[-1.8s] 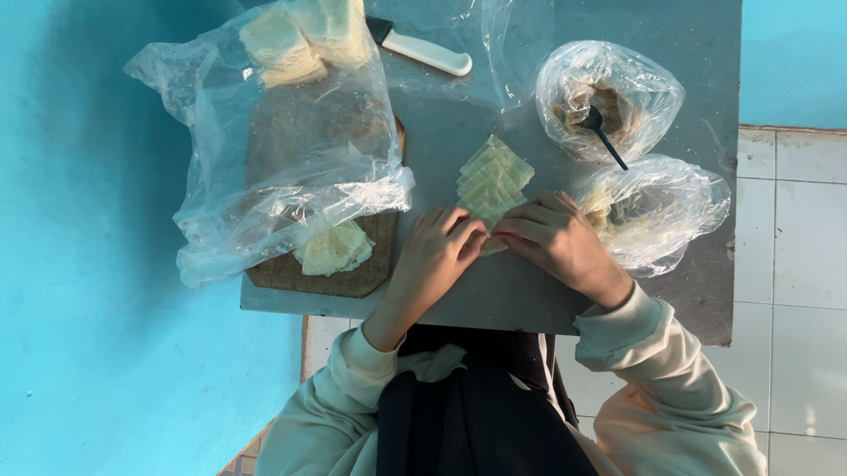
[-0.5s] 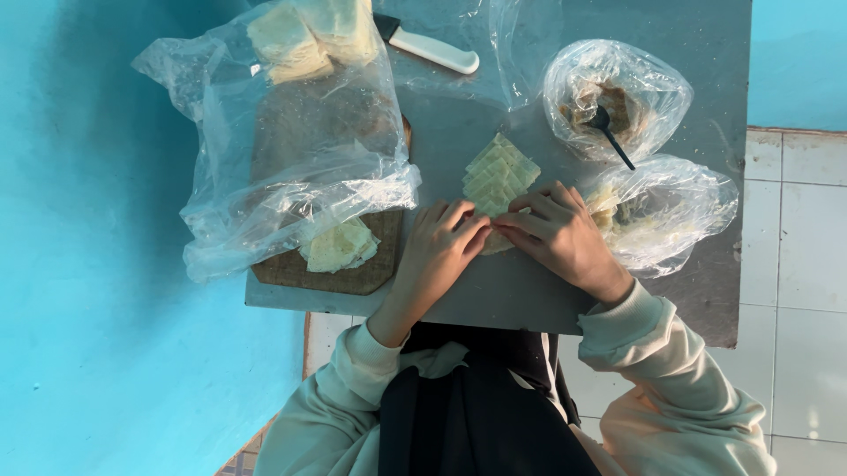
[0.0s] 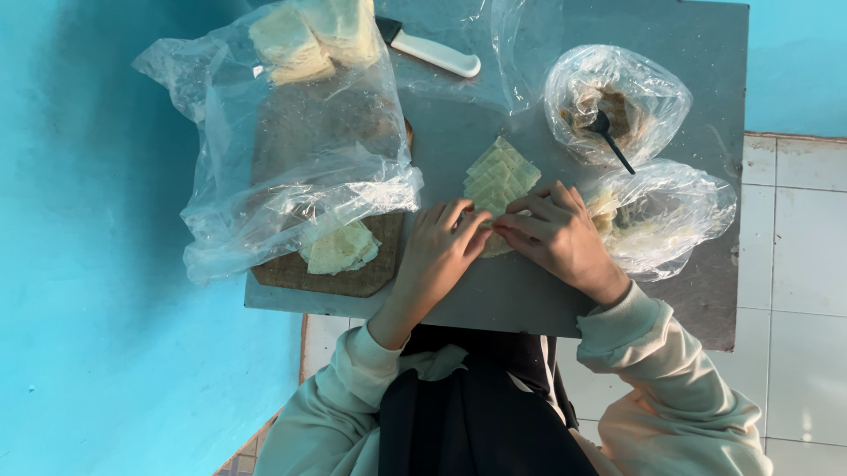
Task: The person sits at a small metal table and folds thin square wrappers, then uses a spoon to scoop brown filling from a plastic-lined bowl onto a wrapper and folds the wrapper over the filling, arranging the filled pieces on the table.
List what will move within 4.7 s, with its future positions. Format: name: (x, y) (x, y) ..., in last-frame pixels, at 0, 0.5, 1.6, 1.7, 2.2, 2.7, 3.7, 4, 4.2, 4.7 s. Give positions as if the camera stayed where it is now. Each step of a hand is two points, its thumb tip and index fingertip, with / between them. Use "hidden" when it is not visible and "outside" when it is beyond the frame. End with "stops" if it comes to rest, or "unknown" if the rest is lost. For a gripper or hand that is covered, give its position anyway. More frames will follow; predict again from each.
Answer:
small rolled wrapper: (492, 225) (491, 223) (490, 220) (490, 219) (488, 216) (489, 219) (500, 197) (554, 252) (595, 405) hidden
left hand: (486, 234)/(486, 216) (485, 233)/(486, 216) (485, 227)/(484, 215) (485, 226)/(484, 213) (484, 225)/(482, 213) (482, 235)/(480, 214) (488, 250)/(489, 238) (484, 246)/(491, 225) (486, 248)/(491, 226) (475, 239)/(457, 212)
right hand: (504, 238)/(502, 222) (503, 235)/(500, 216) (505, 233)/(502, 216) (505, 233)/(503, 217) (503, 232)/(499, 213) (504, 234)/(493, 214) (512, 200)/(511, 190) (579, 271)/(569, 257) (613, 413)/(594, 403) (611, 245)/(605, 232)

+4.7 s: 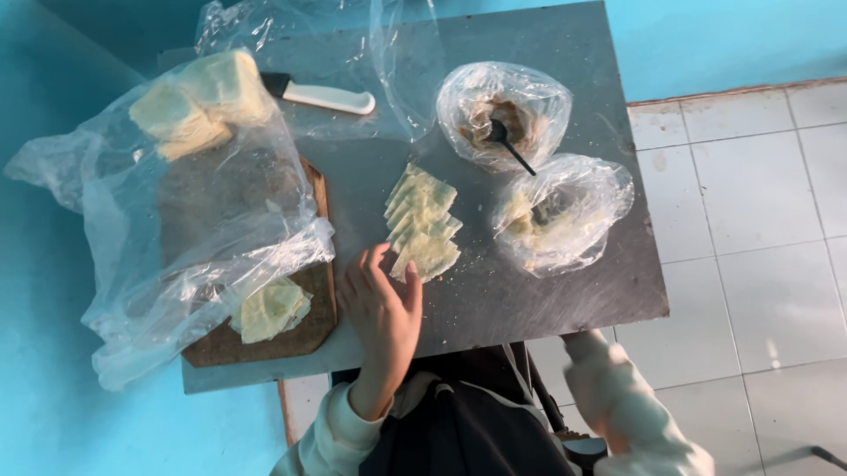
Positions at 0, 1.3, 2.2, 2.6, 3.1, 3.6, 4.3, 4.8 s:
thin pale wrapper: (427, 234) (427, 234) (427, 234) (427, 234) (427, 234) (421, 238) (435, 223) (445, 212)
left hand: (409, 265)/(383, 244) (404, 267)/(400, 258) (406, 269)/(401, 259) (413, 271)/(404, 261) (415, 276)/(407, 265) stops
right hand: (545, 236)/(538, 225) (542, 380)/(527, 371) (544, 249)/(540, 223) (545, 250)/(549, 229) (464, 259)/(440, 250) (470, 256)/(424, 241) (490, 225)/(461, 203) (497, 217)/(482, 196)

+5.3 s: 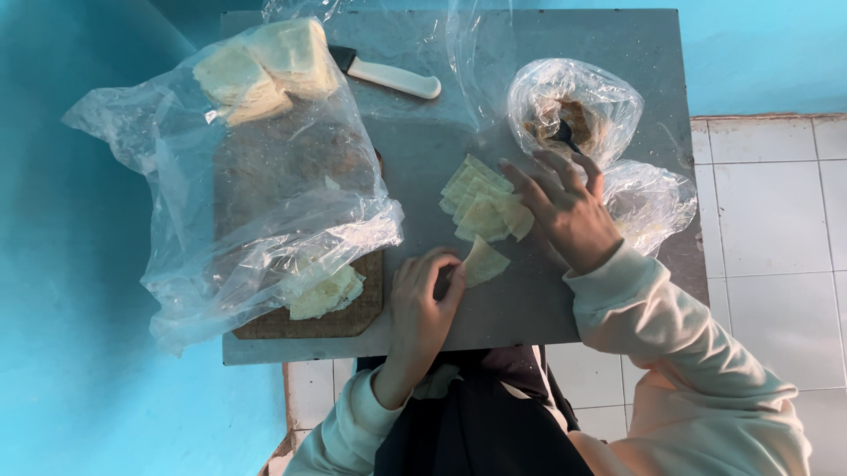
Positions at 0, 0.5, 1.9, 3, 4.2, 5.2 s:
black plastic spoon: (570, 141) (570, 141) (576, 143) (604, 134) (591, 134) (520, 270)
thin pale wrapper: (483, 263) (449, 260) (493, 256) (494, 266) (494, 261) (492, 275)
thin pale wrapper: (517, 216) (493, 225) (494, 238) stops
left hand: (462, 271)/(453, 262) (426, 279)/(417, 277) (472, 254)/(461, 253) (471, 270)/(465, 262) (470, 277)/(459, 267) (470, 283)/(461, 272)
right hand: (522, 208)/(508, 161) (505, 236)/(502, 190) (580, 167)/(593, 137) (628, 137)/(621, 131) (640, 124)/(619, 126) (570, 257)/(551, 256)

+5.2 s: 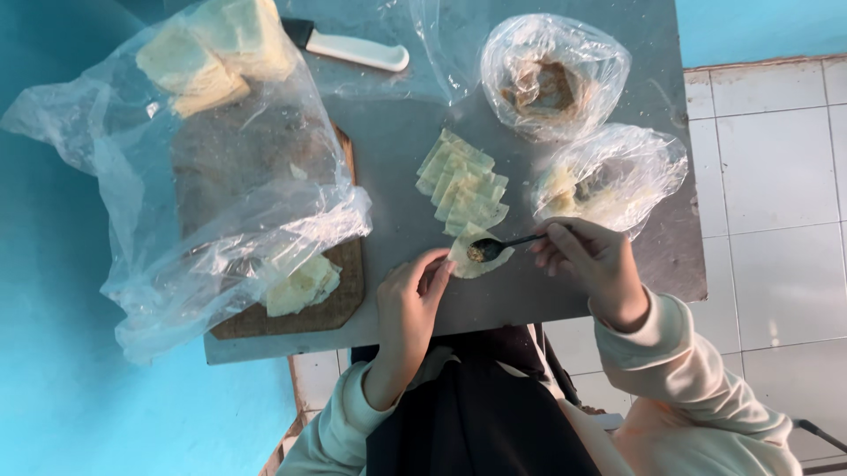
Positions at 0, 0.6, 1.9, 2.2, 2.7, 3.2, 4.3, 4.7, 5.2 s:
black plastic spoon: (507, 245) (500, 252) (497, 256) (521, 263) (517, 271) (530, 257) (572, 86) (565, 93) (565, 145)
left hand: (455, 263)/(445, 252) (464, 267)/(448, 260) (462, 264)/(453, 257) (461, 265)/(453, 259) (462, 266)/(452, 261) stops
right hand: (559, 228)/(539, 228) (551, 258)/(540, 254) (547, 272)/(542, 269) (571, 275)/(562, 271) (561, 277)/(552, 273) (580, 272)/(581, 259) (619, 77)/(603, 76) (615, 78)/(594, 80) (639, 128)/(614, 133)

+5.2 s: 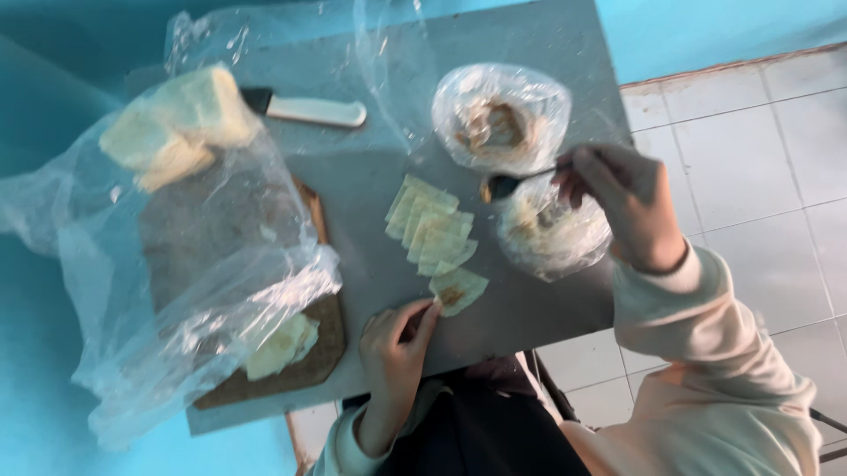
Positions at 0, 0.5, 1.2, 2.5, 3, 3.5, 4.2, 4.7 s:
black plastic spoon: (521, 177) (484, 275) (483, 275) (507, 139) stops
left hand: (438, 308)/(428, 304) (439, 307)/(430, 302) (440, 311)/(431, 302) (448, 305)/(446, 297) (445, 306)/(444, 288) (445, 302)/(441, 290) (443, 308)/(446, 289) (447, 319)/(439, 304)
right hand: (584, 157)/(564, 163) (529, 266)/(515, 262) (535, 284)/(524, 281) (481, 290)/(485, 270) (466, 287)/(472, 267) (461, 298)/(459, 281) (462, 296)/(461, 267) (472, 316)/(458, 284)

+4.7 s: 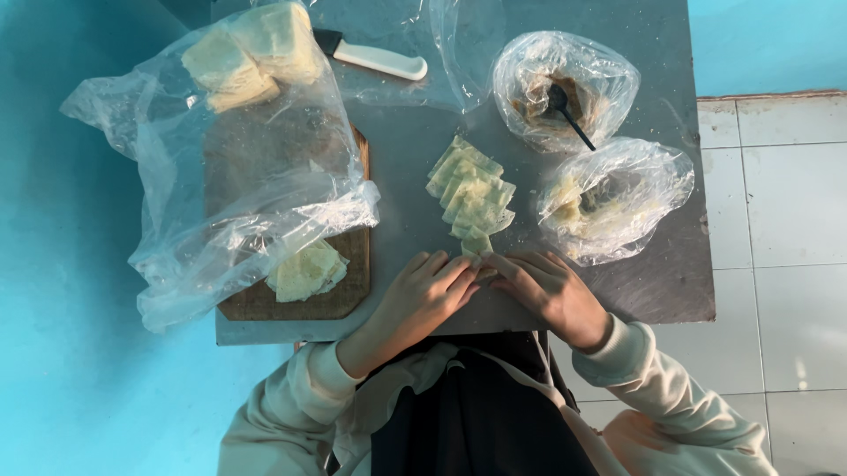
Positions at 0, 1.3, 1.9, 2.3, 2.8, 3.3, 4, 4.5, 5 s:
left hand: (472, 288)/(467, 272) (460, 280)/(473, 257) (456, 281)/(472, 254) (457, 272)/(469, 257) (456, 265)/(468, 247) (463, 264)/(463, 250) (469, 260)/(467, 247) (471, 260)/(469, 239) (469, 257)/(465, 246)
right hand: (498, 289)/(491, 253) (506, 278)/(487, 256) (507, 291)/(487, 259) (504, 271)/(482, 247) (505, 265)/(482, 244) (490, 262)/(485, 243) (489, 253)/(482, 238) (489, 252)/(482, 238) (505, 261)/(487, 240)

